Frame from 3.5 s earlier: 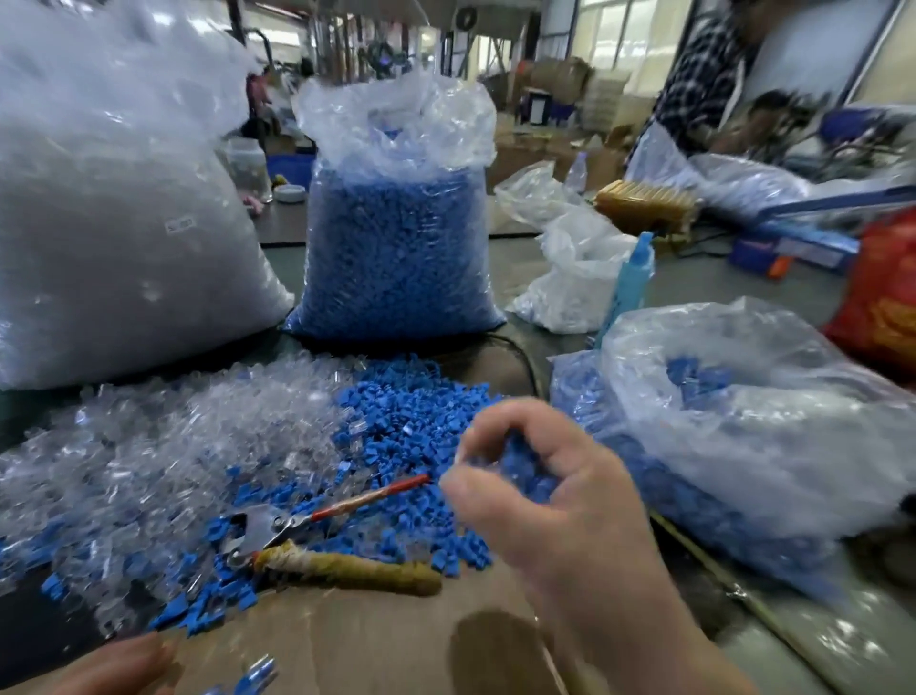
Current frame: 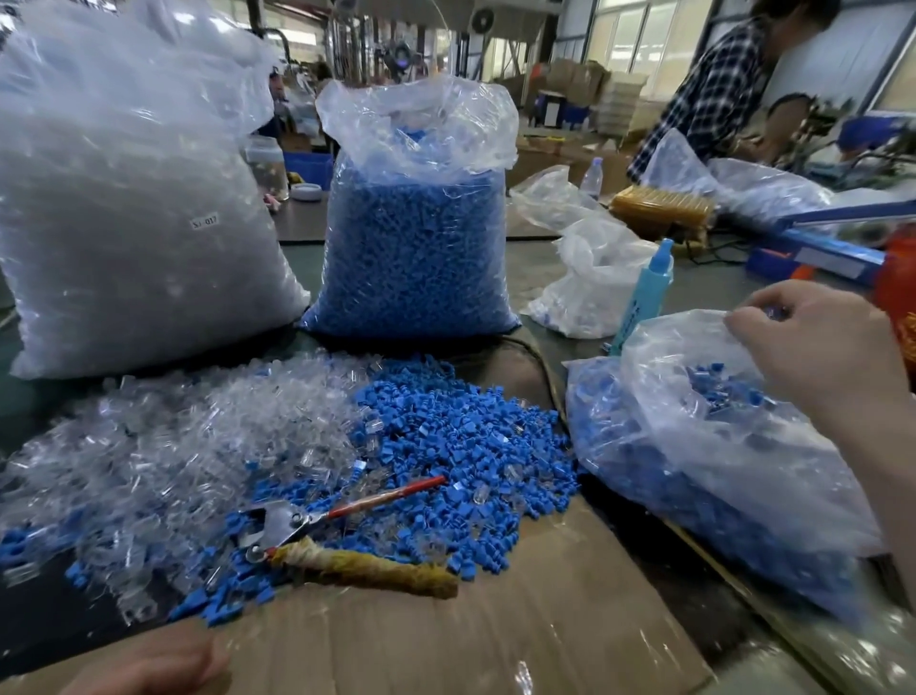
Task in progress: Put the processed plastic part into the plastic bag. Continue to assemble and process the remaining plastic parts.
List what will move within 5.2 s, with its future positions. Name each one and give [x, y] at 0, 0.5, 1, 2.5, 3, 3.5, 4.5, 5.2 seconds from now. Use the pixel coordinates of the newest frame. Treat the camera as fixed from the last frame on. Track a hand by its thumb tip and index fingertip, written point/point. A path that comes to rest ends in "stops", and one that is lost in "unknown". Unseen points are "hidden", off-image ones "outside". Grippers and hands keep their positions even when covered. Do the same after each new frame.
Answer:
pliers with red and yellow handles: [326, 539] [326, 539] [326, 539] hidden hidden [303, 511] stops

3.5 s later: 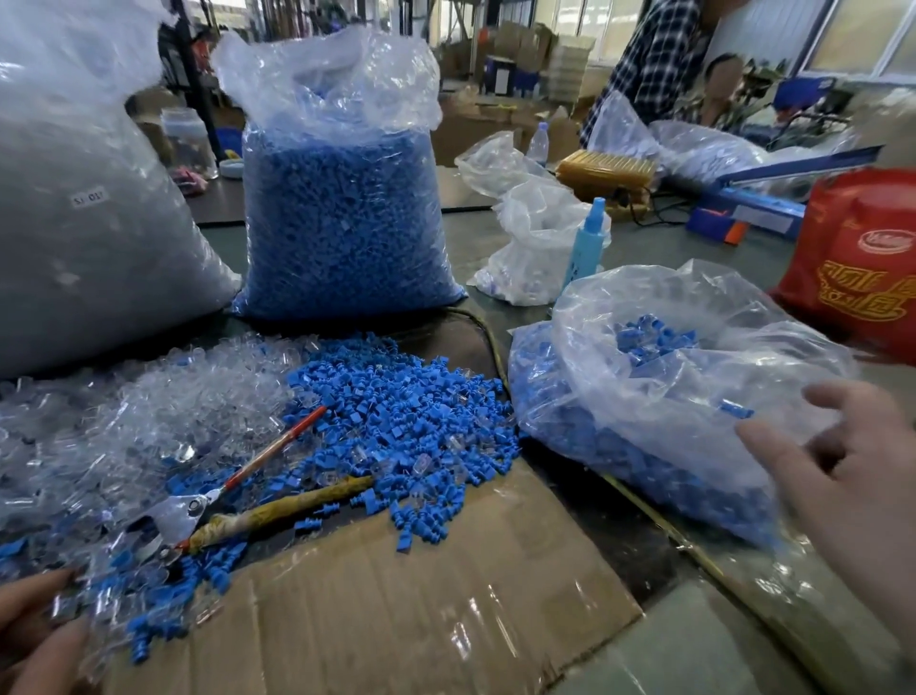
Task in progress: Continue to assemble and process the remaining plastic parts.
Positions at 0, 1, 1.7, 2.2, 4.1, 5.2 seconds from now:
small blue plastic part: hidden hidden hidden hidden [187, 536] [135, 547]
right hand: [737, 423]/[799, 381] [315, 614]/[329, 562] [155, 621]/[158, 610] [147, 602]/[165, 596] [177, 543]/[138, 543] [118, 550]/[119, 537]

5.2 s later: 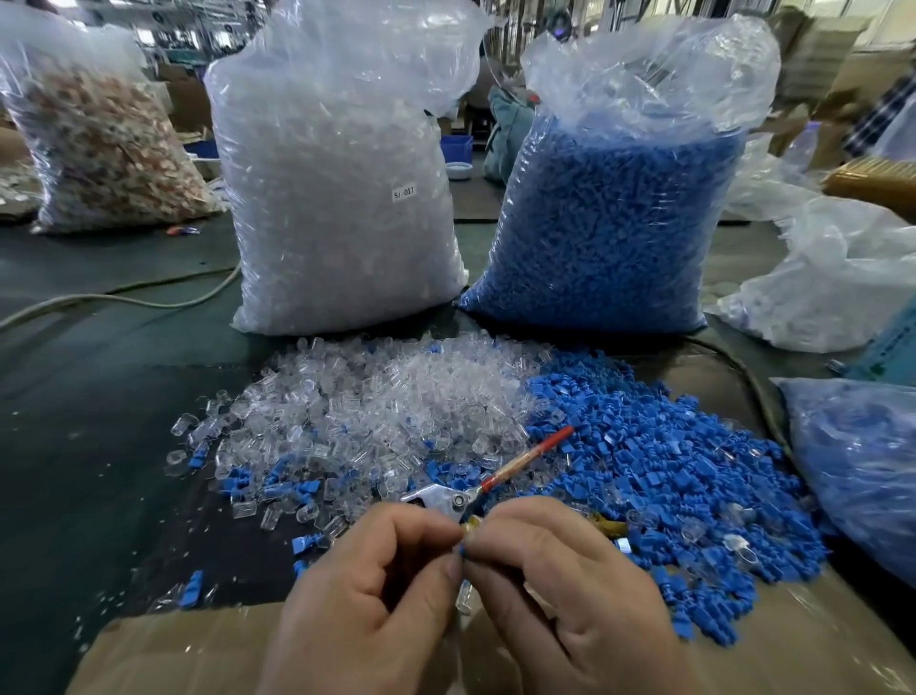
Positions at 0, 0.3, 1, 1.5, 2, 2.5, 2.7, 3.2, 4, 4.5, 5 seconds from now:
pliers with red and yellow handles: [484, 496] [484, 496] [480, 509] [490, 505] [489, 551] [490, 565] [487, 559] [494, 532] stops
small blue plastic part: [461, 550] [446, 554] [400, 532] [383, 522] [393, 536] [395, 543] [395, 541] [421, 563] [434, 578] [450, 667] outside
left hand: [465, 576]/[469, 534] [467, 565]/[456, 541] [410, 563]/[399, 515] [385, 558]/[384, 518] [399, 565]/[389, 527] [396, 576]/[394, 532] [420, 545]/[388, 521] [428, 565]/[410, 545] [421, 574]/[416, 591] unknown
right hand: [468, 558]/[456, 538] [451, 574]/[416, 526] [516, 536]/[475, 461] [497, 566]/[498, 505] [496, 609]/[486, 521] [496, 621]/[496, 573] [492, 625]/[498, 554] [485, 576]/[518, 503] [456, 601]/[453, 571] [443, 635]/[481, 619] [400, 633]/[457, 593]

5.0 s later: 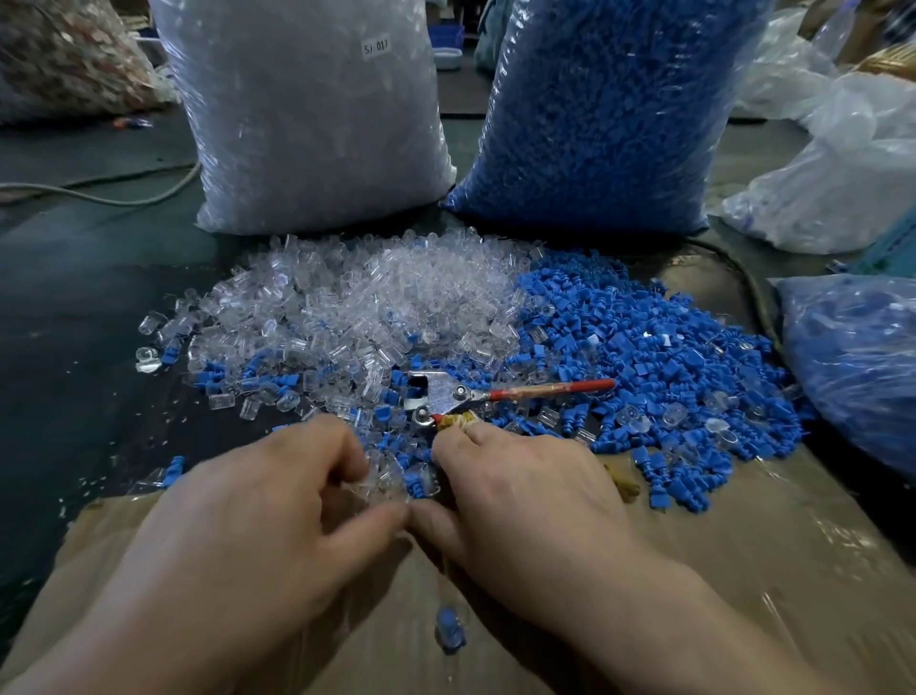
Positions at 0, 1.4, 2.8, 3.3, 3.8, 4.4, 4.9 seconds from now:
small blue plastic part: hidden hidden hidden [458, 431] [411, 448] [414, 458] [384, 434]
left hand: [432, 525]/[373, 472] [407, 489]/[402, 461] [390, 451]/[392, 450] [404, 454]/[408, 436] [416, 470]/[415, 437] [428, 467]/[405, 442] [379, 448]/[374, 438]
right hand: [381, 508]/[440, 474] [401, 488]/[388, 448] [454, 433]/[436, 439] [452, 435]/[439, 416] [427, 452]/[415, 450] [441, 461]/[431, 382] [482, 453]/[492, 366]

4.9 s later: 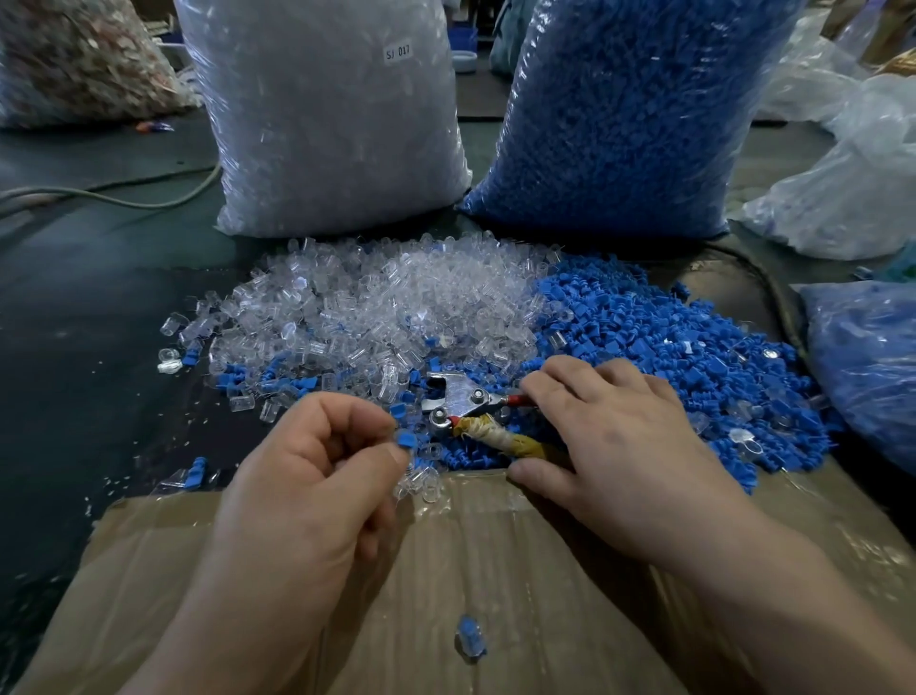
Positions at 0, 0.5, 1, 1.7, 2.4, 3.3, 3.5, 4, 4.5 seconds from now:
pliers with red and yellow handles: [498, 420] [529, 367] [497, 445] [502, 453] [520, 412] stops
small blue plastic part: [405, 440] [389, 422] [388, 420] [401, 426] [454, 468] [416, 596] [406, 630] stops
left hand: [400, 453]/[396, 444] [400, 439]/[382, 427] [378, 442]/[374, 424] [398, 443]/[387, 420] [456, 489]/[444, 444] [443, 571]/[407, 543] [439, 497]/[386, 445] [421, 502]/[411, 448] [434, 503]/[425, 442]
right hand: [502, 460]/[512, 372] [549, 419]/[540, 358] [507, 498]/[494, 405] [493, 500]/[502, 443] [463, 469]/[477, 480] [436, 519]/[480, 500] [420, 513]/[445, 454] [426, 549]/[418, 515] [433, 514]/[450, 490]

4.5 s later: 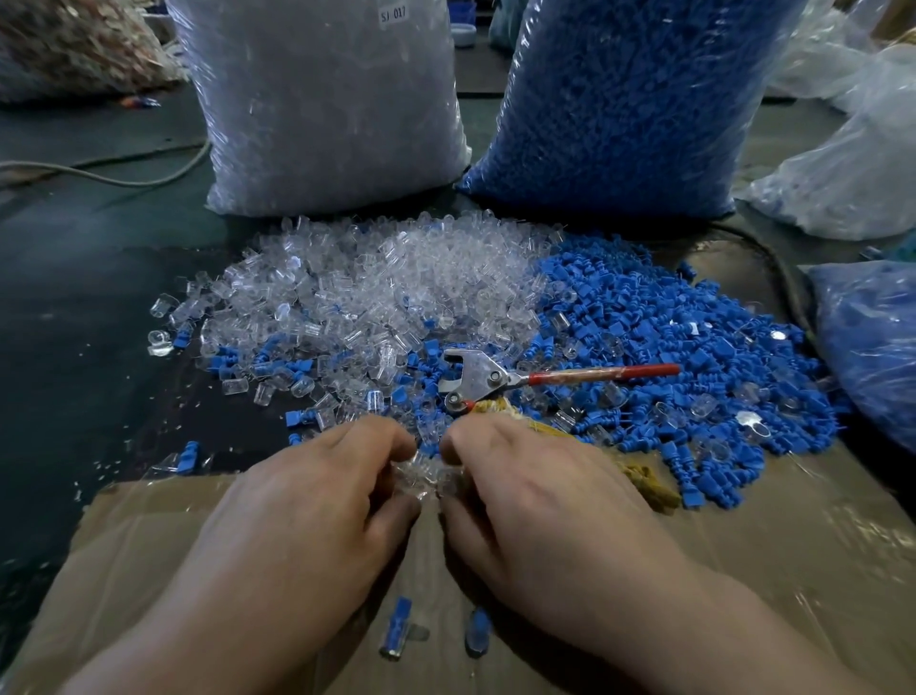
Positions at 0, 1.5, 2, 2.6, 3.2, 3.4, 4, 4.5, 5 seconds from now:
pliers with red and yellow handles: [517, 397] [517, 397] [517, 397] [517, 397] [517, 397] [517, 397] [517, 397] [517, 397] [499, 385]
small blue plastic part: hidden hidden hidden [503, 425] [465, 433] [458, 434] [438, 438] [423, 441] [415, 426]
small clear plastic cap: hidden [456, 491] [432, 451] [432, 443] [432, 445] [436, 448] hidden hidden hidden
left hand: [428, 489]/[418, 427] [449, 508]/[462, 468] [418, 464]/[440, 430] [422, 449]/[432, 435] [425, 449]/[428, 432] [425, 450]/[431, 433] [437, 477]/[446, 446] [433, 461]/[428, 433] [402, 426]/[414, 427]
right hand: [426, 500]/[443, 476] [457, 470]/[435, 434] [483, 438]/[480, 444] [501, 434]/[479, 397] [461, 427]/[467, 449] [446, 459]/[451, 444] [444, 467]/[431, 453] [486, 428]/[479, 354] [499, 426]/[522, 343]

